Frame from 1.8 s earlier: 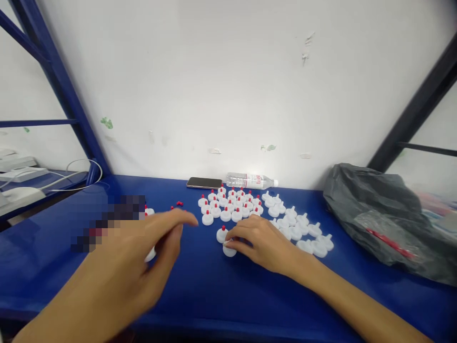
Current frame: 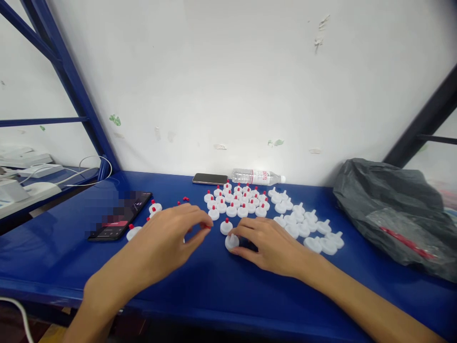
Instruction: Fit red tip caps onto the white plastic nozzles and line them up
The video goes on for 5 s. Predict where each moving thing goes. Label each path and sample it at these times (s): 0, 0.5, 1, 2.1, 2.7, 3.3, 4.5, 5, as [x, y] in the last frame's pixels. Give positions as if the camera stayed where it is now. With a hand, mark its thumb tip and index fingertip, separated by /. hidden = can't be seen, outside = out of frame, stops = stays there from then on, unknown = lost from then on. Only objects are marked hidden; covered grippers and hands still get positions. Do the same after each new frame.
white plastic nozzle: [232, 243] [236, 242] [240, 229] [244, 229] [245, 230] [253, 228] stops
red tip cap: [210, 227] [220, 229] [230, 231] hidden [239, 224] [254, 220] hidden hidden
left hand: [206, 227]/[212, 227] [225, 237]/[232, 240] [226, 233]/[231, 236] [222, 234]/[230, 244] [228, 224]/[220, 238] [225, 227]/[229, 231] unknown
right hand: [232, 249]/[230, 237] [233, 252]/[231, 242] [240, 239]/[230, 208] [237, 245]/[236, 223] [240, 236]/[240, 227] [272, 193]/[276, 203] [239, 242]/[245, 247] [236, 257]/[235, 245]

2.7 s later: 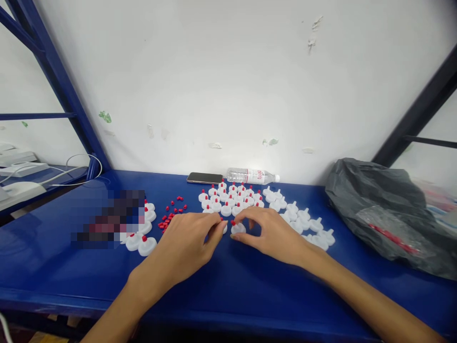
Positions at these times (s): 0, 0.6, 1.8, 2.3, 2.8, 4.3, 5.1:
white plastic nozzle: hidden hidden [235, 248] [232, 246] [231, 237] [237, 227] [240, 231]
red tip cap: [233, 223] [246, 220] stops
left hand: [222, 224]/[214, 238] [219, 226]/[223, 231] unknown
right hand: [234, 235]/[234, 227] [266, 192]/[270, 202] [233, 241]/[239, 246] [230, 256]/[230, 244] [230, 245]/[225, 230] [232, 239]/[233, 220] [234, 243]/[234, 221]

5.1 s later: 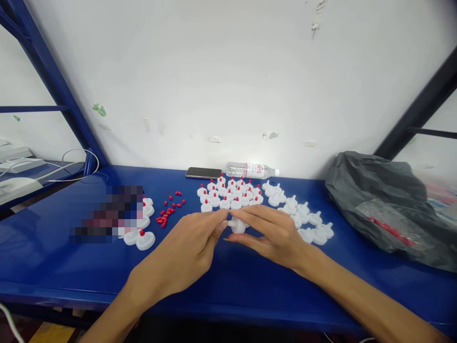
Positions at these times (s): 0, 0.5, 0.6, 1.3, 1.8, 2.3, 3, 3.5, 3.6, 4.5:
white plastic nozzle: [238, 225] [236, 229] [236, 229] [255, 198] [257, 210] [246, 211] stops
white plastic nozzle: hidden hidden hidden hidden [282, 235] [282, 235] [263, 233] [248, 239] [246, 238] [242, 221]
red tip cap: hidden hidden hidden [244, 197] [254, 203] [247, 205] stops
left hand: [223, 224]/[220, 242] [220, 228]/[221, 245] [218, 228]/[219, 245] [202, 201]/[189, 220] [172, 209]/[172, 216] [165, 221]/[163, 223] [176, 213]/[182, 214] [193, 207]/[204, 205] [197, 208]/[209, 200] [227, 224]/[236, 215]
right hand: [232, 237]/[232, 215] [230, 242]/[230, 219] [230, 242]/[230, 219] [250, 201]/[246, 193] [257, 206]/[257, 208] [259, 210]/[253, 203] [266, 228]/[257, 227] [250, 250]/[244, 237] [247, 250]/[241, 236] [242, 233]/[236, 218]

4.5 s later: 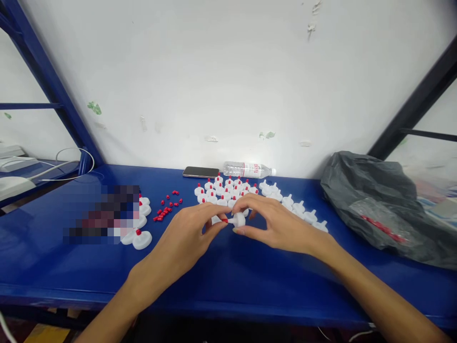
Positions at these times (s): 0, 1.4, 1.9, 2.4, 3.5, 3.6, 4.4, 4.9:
white plastic nozzle: [216, 220] [216, 220] [213, 217] [211, 214] stops
white plastic nozzle: [239, 220] [240, 210] [226, 236] [219, 221] [221, 218] stops
white plastic nozzle: hidden hidden [278, 222] [278, 222] [278, 222] [276, 223] [245, 252] [233, 241]
red tip cap: [226, 221] [228, 209] [223, 232] [220, 214] stops
left hand: [224, 223]/[233, 214] [218, 212]/[213, 226] [216, 223]/[222, 226] [197, 215]/[211, 212] [179, 214]/[186, 216] [179, 214]/[186, 217] [179, 214]/[181, 223] [191, 204]/[193, 207]
right hand: [238, 232]/[233, 217] [237, 217]/[230, 209] [225, 237]/[222, 234] [224, 239]/[222, 243] [267, 199]/[282, 213] [267, 200]/[282, 215] [250, 267]/[244, 252] [235, 258]/[230, 240]

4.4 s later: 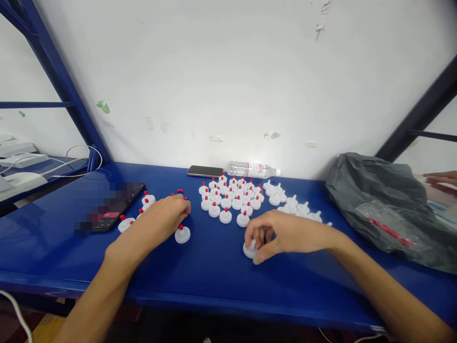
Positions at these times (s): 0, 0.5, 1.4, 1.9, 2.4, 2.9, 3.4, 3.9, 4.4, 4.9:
white plastic nozzle: [251, 250] [238, 239] [239, 245] [239, 245] [237, 246] [239, 244] [242, 227] [239, 233] stops
red tip cap: hidden hidden [233, 240] [231, 239] [229, 238] [227, 237] [231, 230] hidden hidden hidden
left hand: [184, 211]/[186, 220] [196, 202]/[197, 205] [230, 241]/[237, 246] [227, 241]/[235, 247] [228, 242]/[233, 248] [223, 238]/[224, 240] [229, 234]/[226, 245] [214, 241]/[224, 248] stops
right hand: [255, 266]/[248, 250] [239, 256]/[234, 238] [232, 259]/[235, 250] [233, 262]/[234, 248] [230, 266]/[235, 248] [232, 269]/[235, 233] [236, 242]/[240, 223] [231, 248]/[242, 232] [232, 251]/[247, 229] [230, 250]/[251, 233]

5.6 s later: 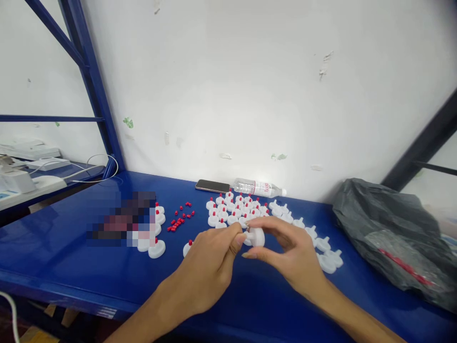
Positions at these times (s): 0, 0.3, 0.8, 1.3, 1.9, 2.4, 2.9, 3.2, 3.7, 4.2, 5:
white plastic nozzle: [256, 237] [258, 239] [270, 240] [280, 240] [268, 238] [266, 237] [264, 237] [264, 237] [264, 237] hidden hidden
white plastic nozzle: hidden hidden hidden hidden hidden [288, 237] [288, 237] [289, 234] [266, 266] [257, 265] [253, 257]
red tip cap: hidden hidden hidden [280, 247] hidden hidden [267, 229] [267, 229] [267, 229] hidden hidden
left hand: [243, 236]/[235, 258] [246, 238]/[239, 261] [257, 264]/[265, 274] [205, 208]/[194, 227] [181, 211]/[180, 221] [178, 218]/[174, 226] [174, 223]/[171, 227] [175, 223]/[171, 228] [180, 225]/[180, 228] [181, 225]/[182, 226] [206, 224]/[207, 224]
right hand: [245, 251]/[249, 225] [249, 253]/[248, 229] [247, 251]/[239, 246] [261, 213]/[265, 241] [266, 240]/[267, 245] [268, 234]/[274, 237] [275, 215]/[275, 217] [287, 234]/[291, 231] [266, 267]/[267, 264] [260, 281]/[252, 266] [254, 273]/[249, 255]

